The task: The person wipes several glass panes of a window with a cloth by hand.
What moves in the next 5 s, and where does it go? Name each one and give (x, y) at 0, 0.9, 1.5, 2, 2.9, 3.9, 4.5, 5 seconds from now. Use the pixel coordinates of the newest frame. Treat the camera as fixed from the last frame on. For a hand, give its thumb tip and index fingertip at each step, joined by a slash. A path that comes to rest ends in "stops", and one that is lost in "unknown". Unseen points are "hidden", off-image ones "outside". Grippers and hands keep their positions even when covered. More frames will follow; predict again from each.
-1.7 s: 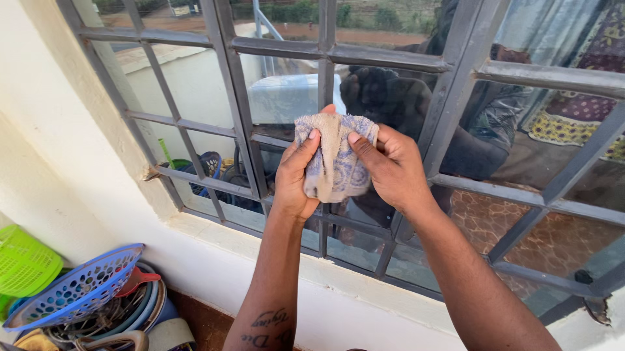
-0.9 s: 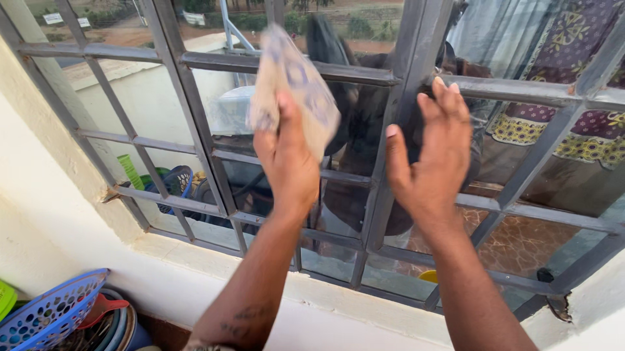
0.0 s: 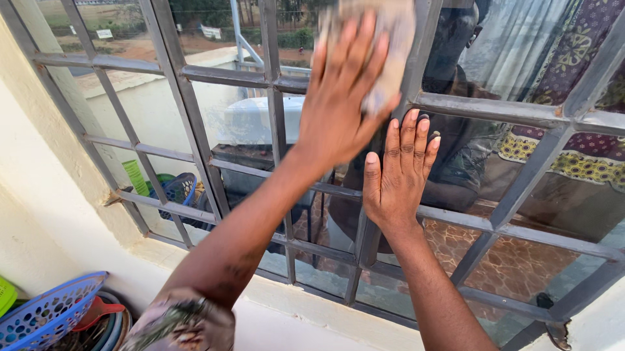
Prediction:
beige cloth with blue pattern: (371, 44) outside outside outside outside (372, 100) (308, 52) (313, 31)
left hand: (398, 95)/(385, 35) (366, 2)/outside (332, 10)/outside outside outside (376, 138)/(377, 90) (327, 77)/(313, 36) (343, 55)/(319, 7)
right hand: (372, 156)/(397, 120) (370, 157)/(404, 123) (369, 158)/(404, 124) (367, 158)/(402, 124) (368, 154)/(406, 124) (380, 152)/(415, 122) stops

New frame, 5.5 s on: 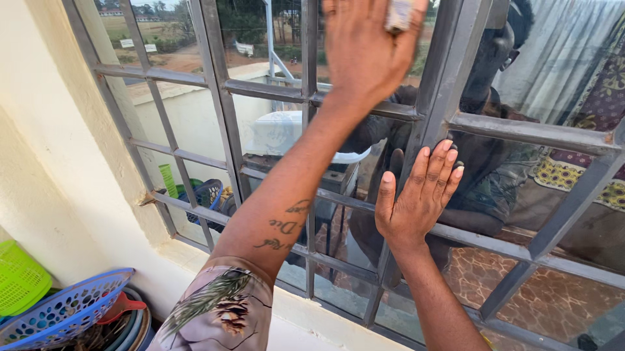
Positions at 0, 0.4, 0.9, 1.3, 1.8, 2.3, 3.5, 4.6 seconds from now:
beige cloth with blue pattern: (393, 12) (428, 48) (332, 138) (378, 188) outside (509, 80) (536, 33) outside
left hand: (431, 11)/outside (440, 88)/(433, 32) (308, 121)/(334, 114) (360, 173)/(393, 167) (441, 225)/(465, 203) (430, 230)/(439, 215) (464, 216)/(467, 204) (437, 198)/(411, 160)
right hand: (390, 175)/(428, 147) (389, 177)/(427, 149) (392, 185)/(417, 156) (394, 225)/(423, 185) (570, 133)/outside (460, 108)/(505, 51) (481, 61)/(517, 12) (556, 71)/outside

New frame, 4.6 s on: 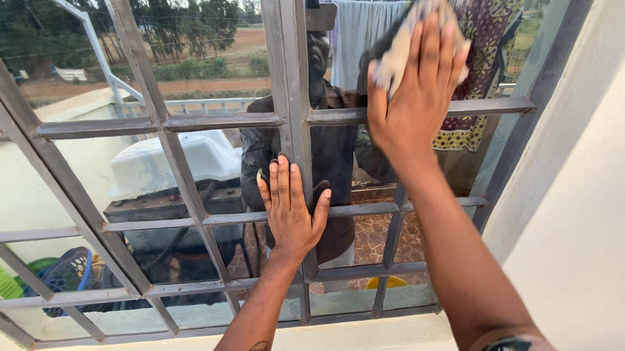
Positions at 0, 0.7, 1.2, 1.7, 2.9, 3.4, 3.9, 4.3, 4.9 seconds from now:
beige cloth with blue pattern: (422, 47) (320, 121) (317, 102) (316, 93) (388, 26) (356, 42) (452, 82) (512, 18) (517, 8)
right hand: (377, 63)/(421, 18) (297, 148)/(313, 111) (290, 129)/(306, 88) (284, 121)/(304, 74) (341, 35)/outside (323, 57)/(362, 13) (416, 94)/(464, 63) (474, 26)/outside (475, 15)/outside

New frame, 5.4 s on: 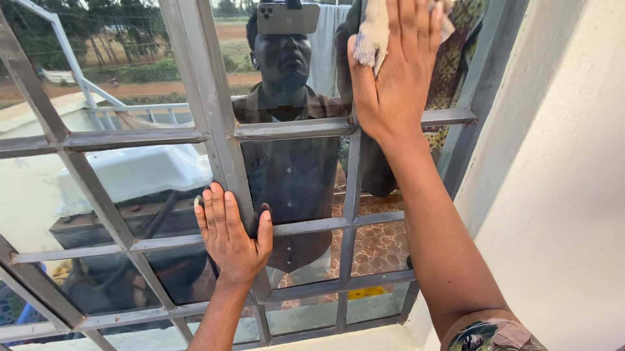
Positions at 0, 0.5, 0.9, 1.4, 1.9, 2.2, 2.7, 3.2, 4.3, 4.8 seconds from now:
beige cloth with blue pattern: (398, 23) (382, 40) (384, 50) (432, 104) (453, 107) (449, 79) (468, 47) (479, 16) (377, 12) (376, 45)
left hand: (264, 213)/(229, 191) (259, 210)/(219, 191) (263, 213)/(223, 193) (267, 217)/(229, 195) (265, 220)/(227, 196) (264, 221)/(223, 200) stops
right hand: (370, 40)/outside (346, 70)/(370, 24) (353, 75)/(376, 32) (390, 126)/(420, 90) (415, 122)/(447, 95) (408, 91)/(458, 54) (418, 64)/(476, 23) (430, 33)/outside (340, 37)/outside (329, 76)/(370, 21)

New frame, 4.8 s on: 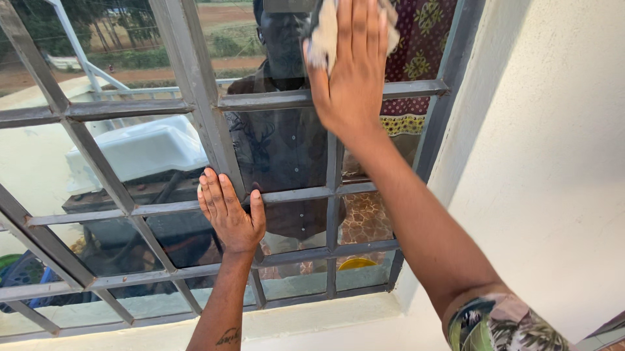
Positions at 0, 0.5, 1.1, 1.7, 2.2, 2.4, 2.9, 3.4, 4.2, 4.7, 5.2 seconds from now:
beige cloth with blue pattern: (352, 27) (425, 57) (363, 137) (343, 191) (295, 180) (284, 139) (275, 163) (253, 189) (296, 204) (306, 156) (306, 160)
left hand: (255, 192)/(221, 174) (255, 192)/(221, 174) (255, 193)/(222, 176) (256, 193)/(222, 175) (245, 197)/(222, 177) (241, 197)/(220, 177) (207, 232)/(205, 218) (217, 244)/(219, 236) (238, 258)/(242, 255) (266, 260)/(271, 262) (265, 265)/(268, 263)
right hand: (312, 56)/(345, 6) (381, 74)/(416, 38) (331, 159)/(356, 127) (316, 207)/(338, 175) (277, 202)/(280, 162) (256, 168)/(270, 130) (251, 194)/(253, 156) (239, 224)/(237, 187) (277, 229)/(279, 199) (285, 187)/(303, 152) (281, 185)/(303, 150)

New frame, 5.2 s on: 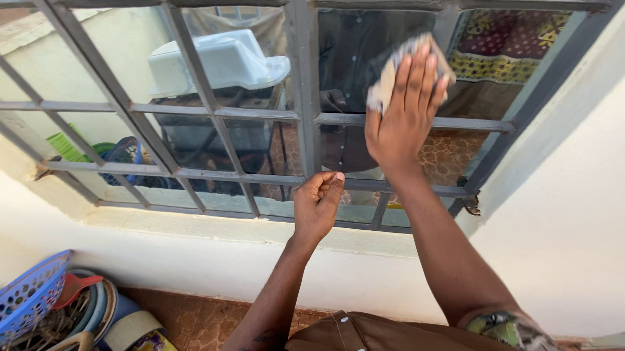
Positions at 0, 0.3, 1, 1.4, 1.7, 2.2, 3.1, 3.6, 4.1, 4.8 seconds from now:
beige cloth with blue pattern: (412, 72) (413, 42) (386, 73) (381, 110) (372, 120) (338, 151) (335, 143) (339, 141) (332, 139) (383, 160)
left hand: (341, 177)/(343, 177) (341, 177)/(342, 177) (343, 182)/(342, 182) (339, 187)/(338, 186) (321, 196)/(321, 195) (307, 202)/(307, 199) (316, 203)/(317, 200) (309, 201)/(310, 198) (307, 200)/(308, 196) (328, 208)/(327, 205)
right hand: (375, 98)/(411, 59) (376, 63)/(416, 23) (353, 106)/(376, 64) (354, 128)/(376, 93) (351, 143)/(361, 110) (327, 177)/(326, 146) (328, 164)/(336, 136) (326, 161)/(333, 132) (321, 166)/(321, 136) (361, 174)/(384, 150)

